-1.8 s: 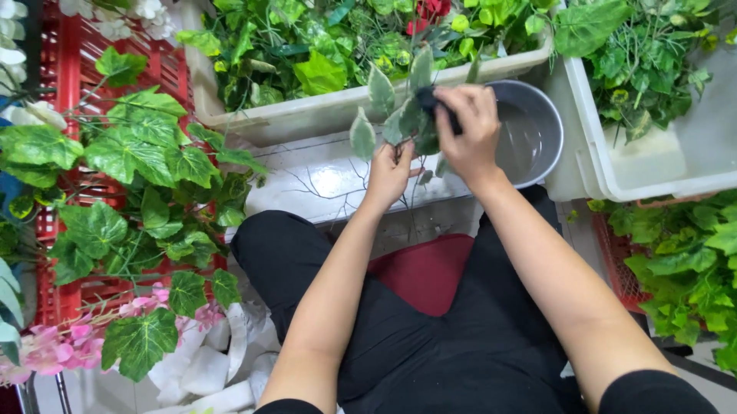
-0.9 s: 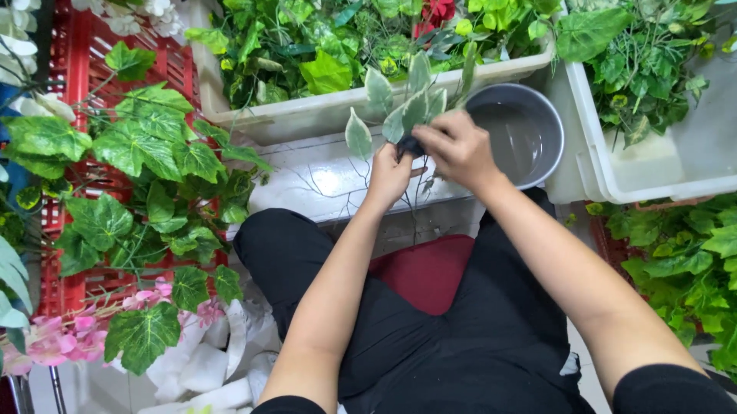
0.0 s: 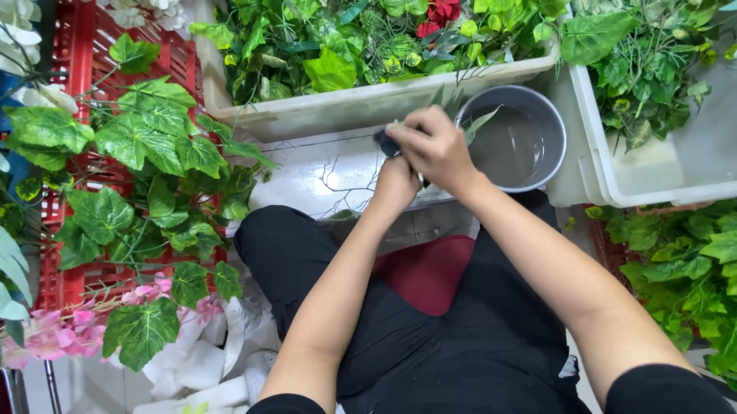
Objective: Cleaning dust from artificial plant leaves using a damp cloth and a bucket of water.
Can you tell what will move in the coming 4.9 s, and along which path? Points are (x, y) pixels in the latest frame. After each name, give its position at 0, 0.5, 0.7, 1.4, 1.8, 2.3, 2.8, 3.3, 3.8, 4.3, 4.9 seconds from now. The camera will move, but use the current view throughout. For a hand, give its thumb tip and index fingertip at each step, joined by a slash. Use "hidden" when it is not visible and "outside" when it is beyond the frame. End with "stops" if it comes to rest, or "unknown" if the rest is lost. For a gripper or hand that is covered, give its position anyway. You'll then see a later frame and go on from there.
variegated artificial leaf branch: (428, 127) (411, 135) (407, 134) (396, 121) (370, 105) (445, 64) (457, 69) (362, 87) (365, 83) (366, 83) (333, 63)
black cloth: (389, 140) (460, 89) (419, 138) (514, 117) (436, 184) (462, 168) (456, 180) (456, 172) (419, 171) (416, 174) (416, 184)
left hand: (416, 155)/(417, 157) (413, 154)/(413, 162) (417, 154)/(420, 155) (402, 135)/(396, 137) (379, 124)/(376, 108) (447, 156)/(416, 106) (438, 145)/(448, 145) (413, 129)/(428, 131) (415, 129)/(432, 132) (424, 137)/(434, 140) (395, 116)/(411, 111)
right hand: (400, 131)/(391, 132) (469, 81)/(459, 71) (436, 119)/(428, 113) (515, 109)/(510, 101) (419, 185)/(423, 172) (445, 158)/(446, 159) (456, 146)/(445, 155) (477, 137)/(450, 135) (414, 162)/(411, 152) (422, 151)/(412, 162) (412, 160)/(411, 173)

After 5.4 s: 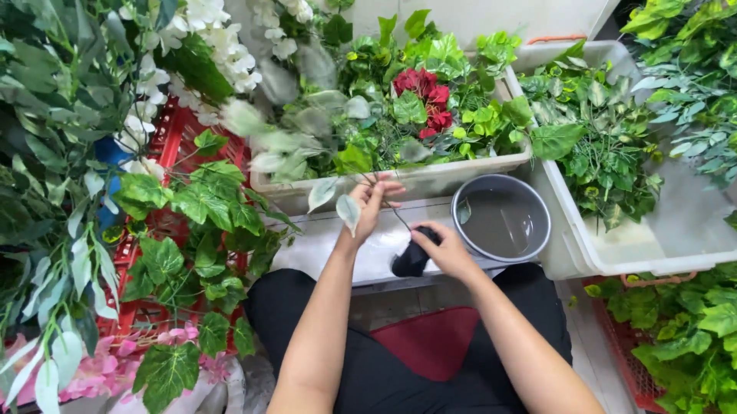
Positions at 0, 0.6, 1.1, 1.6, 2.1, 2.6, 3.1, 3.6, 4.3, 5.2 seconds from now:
variegated artificial leaf branch: (334, 149) (364, 155) (415, 149) (434, 138) (407, 149) (407, 153) (370, 157) (385, 165) (352, 161) (404, 156)
black cloth: (415, 252) (433, 207) (414, 203) (430, 184) (437, 194) (426, 209) (474, 225) (427, 240) (438, 256) (430, 220)
left hand: (381, 182)/(390, 173) (419, 208)/(427, 196) (419, 213)/(429, 215) (420, 211)/(427, 217) (412, 209)/(425, 209) (418, 210)/(424, 214) (403, 197)/(410, 198) (428, 207)/(433, 206) (394, 195)/(401, 198) (417, 202)/(412, 211)
right hand: (414, 232)/(413, 227) (425, 213)/(433, 195) (421, 210)/(408, 197) (432, 172)/(425, 153) (434, 188)/(437, 175) (428, 207)/(422, 193) (502, 207)/(499, 199) (423, 227)/(422, 211) (429, 246)/(430, 237) (428, 215)/(433, 201)

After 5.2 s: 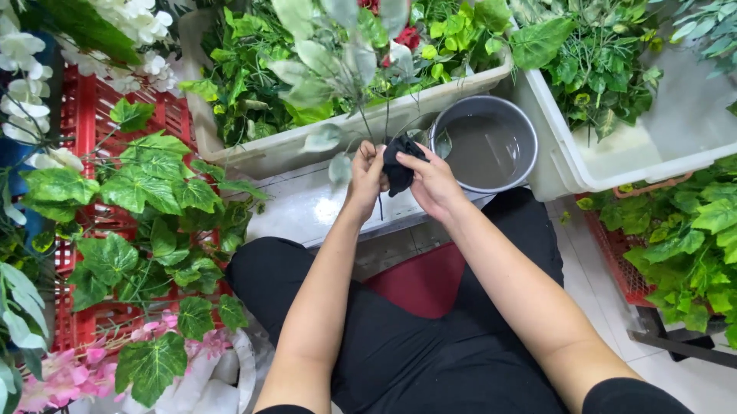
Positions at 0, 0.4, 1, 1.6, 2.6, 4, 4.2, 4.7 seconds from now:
variegated artificial leaf branch: (359, 92) (384, 94) (322, 104) (361, 105) (383, 98) (438, 100) (470, 107) (463, 117)
black cloth: (401, 162) (427, 150) (437, 163) (436, 135) (380, 157) (422, 191) (429, 177) (432, 190)
left hand: (383, 145)/(379, 156) (408, 158)/(402, 166) (371, 144)/(379, 152) (398, 156)/(399, 168) (394, 164)/(400, 159) (400, 170)/(393, 128) (395, 179)/(399, 129) (388, 149)/(410, 175)
right hand: (396, 157)/(402, 140) (421, 135)/(448, 130) (438, 149)/(454, 138) (446, 136)/(438, 124) (399, 158)/(377, 154) (408, 156)/(407, 157) (400, 156)/(402, 154) (418, 157)/(404, 146)

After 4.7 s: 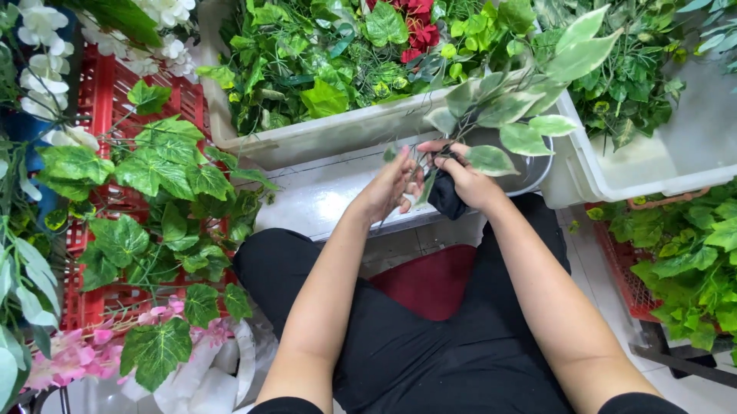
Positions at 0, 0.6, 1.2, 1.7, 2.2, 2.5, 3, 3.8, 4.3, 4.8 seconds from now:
variegated artificial leaf branch: (484, 121) (398, 91) (410, 89) (434, 91) (444, 95) (443, 93) (387, 86) (355, 111) (368, 107) (398, 102)
black cloth: (447, 193) (456, 193) (438, 148) (428, 137) (427, 136) (426, 137) (456, 160) (414, 201) (454, 182) (430, 165)
left hand: (404, 149)/(424, 176) (396, 147)/(402, 152) (406, 151)/(409, 130) (419, 170)/(422, 155) (424, 170)/(419, 162) (416, 167)/(417, 173) (393, 144)/(401, 158) (387, 139)/(395, 139) (384, 140)/(396, 135) (386, 144)/(383, 117)
right hand: (435, 159)/(421, 147) (462, 140)/(443, 144) (444, 128)/(458, 108) (427, 127)/(443, 109) (429, 119)/(439, 119) (423, 130)/(439, 118) (472, 137)/(466, 153) (418, 175)/(410, 193) (472, 141)/(446, 160) (446, 131)/(432, 131)

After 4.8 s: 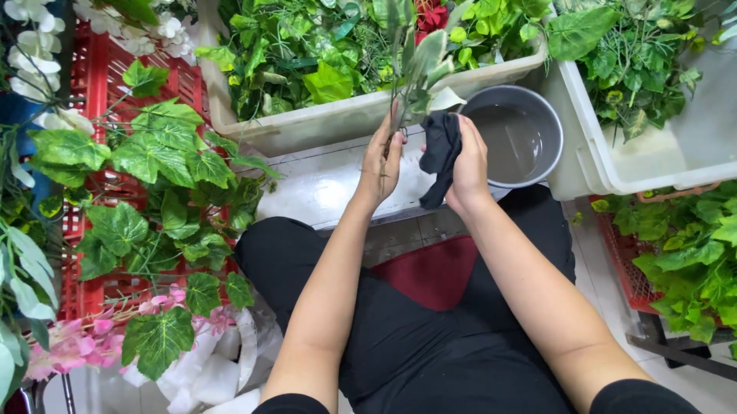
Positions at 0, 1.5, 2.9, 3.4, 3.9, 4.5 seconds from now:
variegated artificial leaf branch: (409, 86) (409, 103) (365, 133) (392, 139) (417, 135) (428, 138)
black cloth: (440, 154) (493, 51) (425, 138) stops
left hand: (395, 131)/(393, 102) (426, 163)/(421, 151) (365, 187)/(374, 190) (412, 189)/(412, 182) (438, 187)/(429, 174) (427, 191)/(426, 177)
right hand: (459, 119)/(444, 118) (482, 54)/(476, 44) (430, 171)/(422, 161) (471, 160)/(467, 143) (446, 187)/(443, 178) (458, 175)/(453, 174)

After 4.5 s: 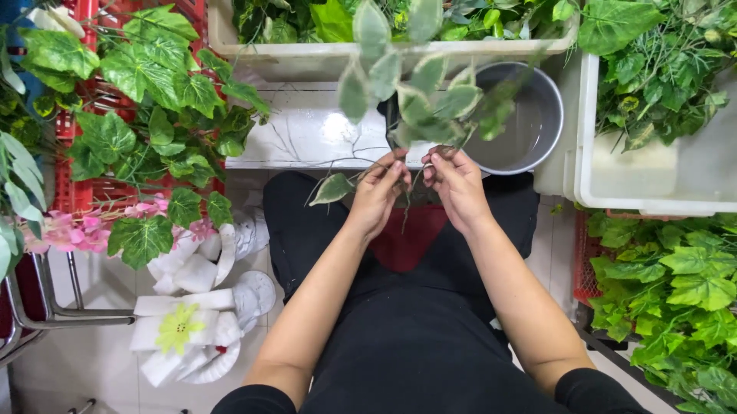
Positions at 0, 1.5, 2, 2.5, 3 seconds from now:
variegated artificial leaf branch: (415, 113) (391, 131) (430, 128) (379, 100) (389, 112)
left hand: (400, 165)/(405, 150) (387, 160)/(395, 147) (422, 193)/(420, 170) (395, 165)/(386, 141) (405, 171)/(395, 145)
right hand: (433, 156)/(430, 153) (434, 158)/(430, 155) (440, 150)/(436, 148) (431, 166)/(419, 163) (409, 181)/(406, 166)

